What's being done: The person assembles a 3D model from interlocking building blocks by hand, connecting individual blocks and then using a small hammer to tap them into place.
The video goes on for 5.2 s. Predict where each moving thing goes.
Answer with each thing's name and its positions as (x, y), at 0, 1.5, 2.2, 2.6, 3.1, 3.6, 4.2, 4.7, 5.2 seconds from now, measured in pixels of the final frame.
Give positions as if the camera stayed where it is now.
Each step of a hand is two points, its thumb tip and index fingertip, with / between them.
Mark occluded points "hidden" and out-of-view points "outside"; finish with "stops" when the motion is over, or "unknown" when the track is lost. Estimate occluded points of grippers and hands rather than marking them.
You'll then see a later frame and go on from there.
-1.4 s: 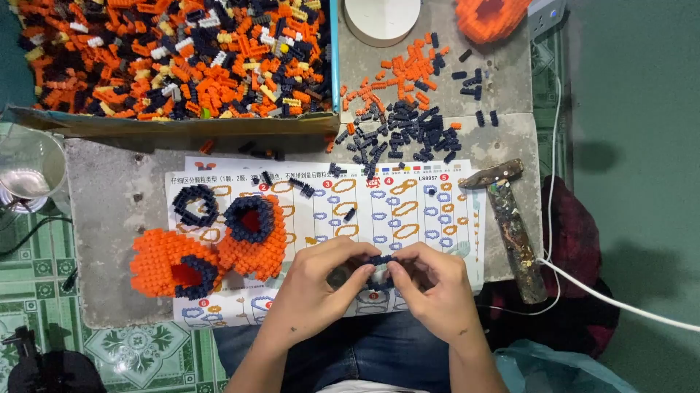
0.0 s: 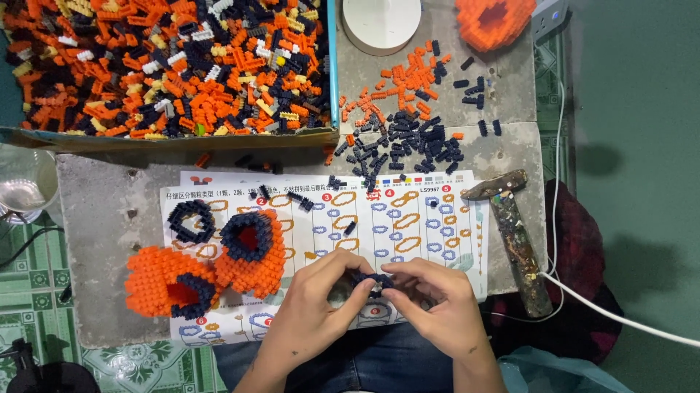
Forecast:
left hand: (370, 287)/(367, 280) (364, 281)/(368, 255) (367, 282)/(371, 256) (370, 286)/(371, 267) (369, 285)/(369, 265) (375, 297)/(381, 275) (369, 283)/(374, 262) (375, 291)/(372, 274) (372, 288)/(371, 271)

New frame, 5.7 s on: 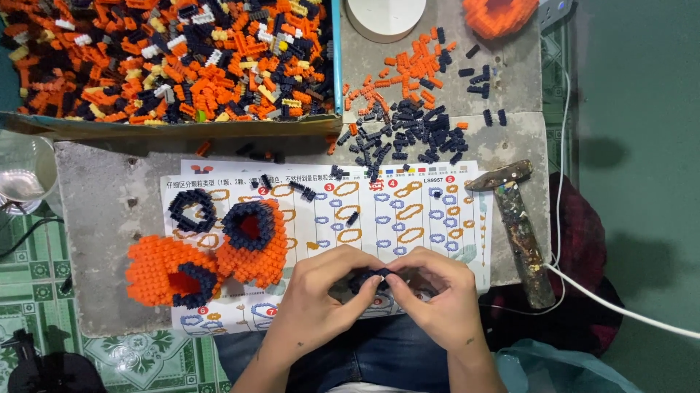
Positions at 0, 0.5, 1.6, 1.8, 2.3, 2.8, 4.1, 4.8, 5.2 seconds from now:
navy block ring: (371, 279) (371, 273) (372, 265) (368, 263) (362, 250) (362, 252) (374, 273) (361, 271) (370, 256)
tiny navy block: (436, 193) (436, 193) (436, 193) (436, 193) (436, 193) (436, 193) (436, 193) (436, 194) (439, 221)
left hand: (373, 286)/(379, 270) (373, 276)/(378, 261) (374, 284)/(371, 245) (370, 282)/(368, 243) (359, 274)/(357, 237) (357, 270)/(353, 228) (372, 296)/(371, 262) (366, 283)/(366, 259) (363, 279)/(360, 248)
right hand: (390, 284)/(390, 271) (391, 277)/(389, 255) (399, 277)/(398, 261) (444, 213)/(447, 190) (432, 209)/(442, 204) (447, 217)/(445, 199) (382, 300)/(382, 286) (438, 209)/(439, 191) (438, 233)/(444, 215)

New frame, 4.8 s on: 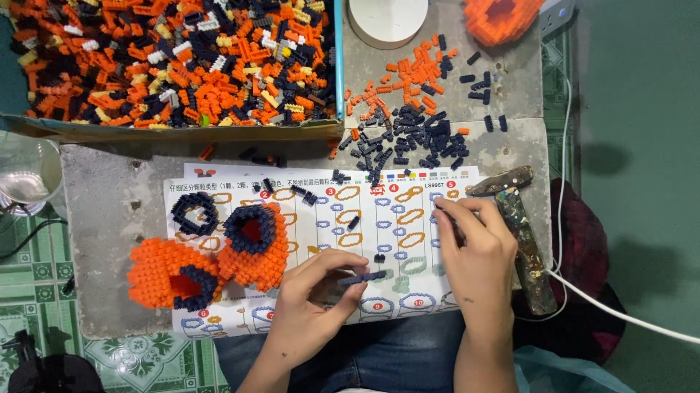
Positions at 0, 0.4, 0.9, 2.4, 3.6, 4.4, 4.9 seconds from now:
navy block ring: (362, 278) (371, 263) (375, 259) (382, 264) (358, 281) (355, 275) (356, 276)
tiny navy block: (436, 203) (440, 231) (436, 261) (374, 275) hidden hidden hidden
small navy block: (380, 259) (380, 259) (380, 259) (380, 259) (380, 259) (392, 281) (377, 281)
left hand: (367, 290)/(366, 266) (364, 286)/(361, 255) (367, 290)/(358, 247) (370, 296)/(366, 260) (367, 295)/(361, 286) (366, 299)/(363, 272) (363, 296)/(361, 276)
right hand: (439, 217)/(440, 199) (439, 241)/(445, 223) (439, 277)/(441, 258) (391, 298)/(381, 285) (438, 241)/(431, 222) (391, 296)/(402, 287) (383, 297)/(386, 282)

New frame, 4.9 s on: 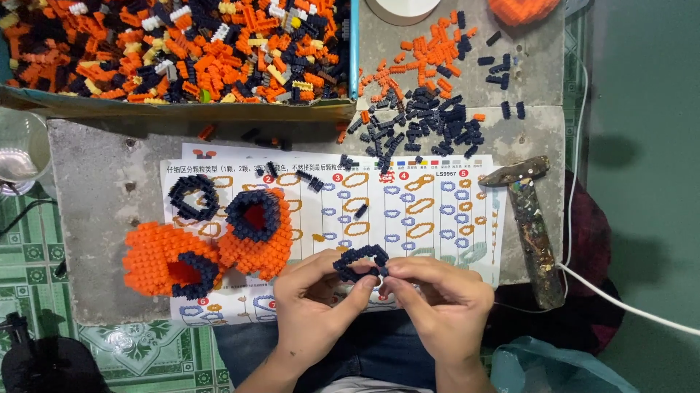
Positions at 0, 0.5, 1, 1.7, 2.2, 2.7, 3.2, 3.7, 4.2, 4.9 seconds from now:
navy block ring: (362, 264) (366, 264) (375, 268) (369, 296) (372, 290) (388, 292) (442, 249) (421, 248) (421, 248) (420, 254)
orange block shell with full navy rim: (257, 230) (257, 230) (257, 230) (257, 230) (257, 230) (257, 230) (255, 209) (309, 249) (321, 256) (322, 257)
left hand: (370, 286)/(368, 265) (374, 288)/(370, 262) (385, 295)/(380, 272) (375, 309)/(379, 298) (383, 305)/(381, 288) (400, 319)/(398, 279) (285, 210)/(250, 162) (341, 255)/(317, 208) (352, 275)/(334, 220) (351, 276)/(338, 224)
right hand: (390, 287)/(394, 272) (387, 284)/(394, 270) (394, 284)/(404, 265) (390, 312)/(396, 300) (394, 302)/(400, 290) (416, 304)/(400, 284) (457, 265)/(459, 234) (446, 268)/(445, 246) (447, 257)/(436, 228) (440, 253)/(434, 235)

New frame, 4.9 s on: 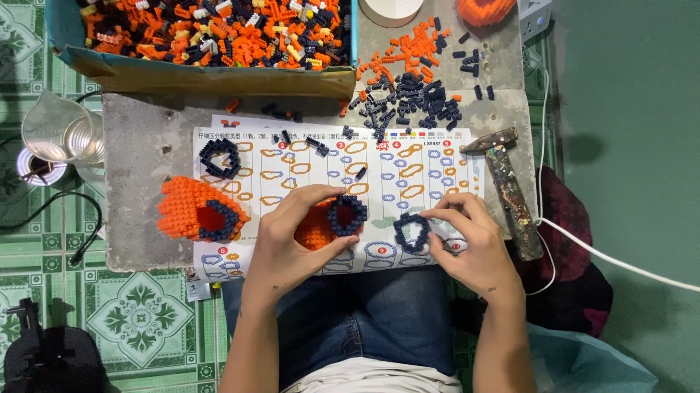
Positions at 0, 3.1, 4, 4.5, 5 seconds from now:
orange block shell with full navy rim: (330, 223) (346, 228) (343, 221) stops
left hand: (353, 242)/(343, 190) (369, 340)/(346, 339) (365, 234)/(351, 188) stops
right hand: (429, 234)/(422, 216) (418, 245)/(419, 208) (419, 246)/(419, 209) (418, 246)/(417, 212) (426, 243)/(421, 213)

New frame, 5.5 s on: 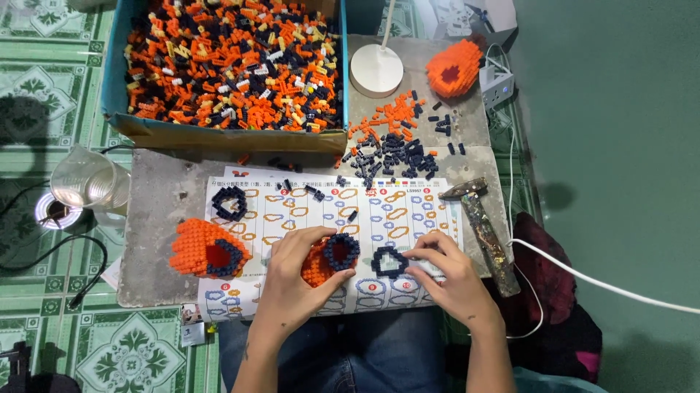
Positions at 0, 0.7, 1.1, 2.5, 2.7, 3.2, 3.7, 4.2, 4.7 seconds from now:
right hand: (410, 273)/(406, 259) (401, 281)/(401, 254) (408, 280)/(402, 255) (405, 279)/(402, 255) (406, 279)/(403, 254) (382, 290)/(376, 255) (388, 282)/(377, 254) (402, 285)/(394, 241) (401, 285)/(398, 249)

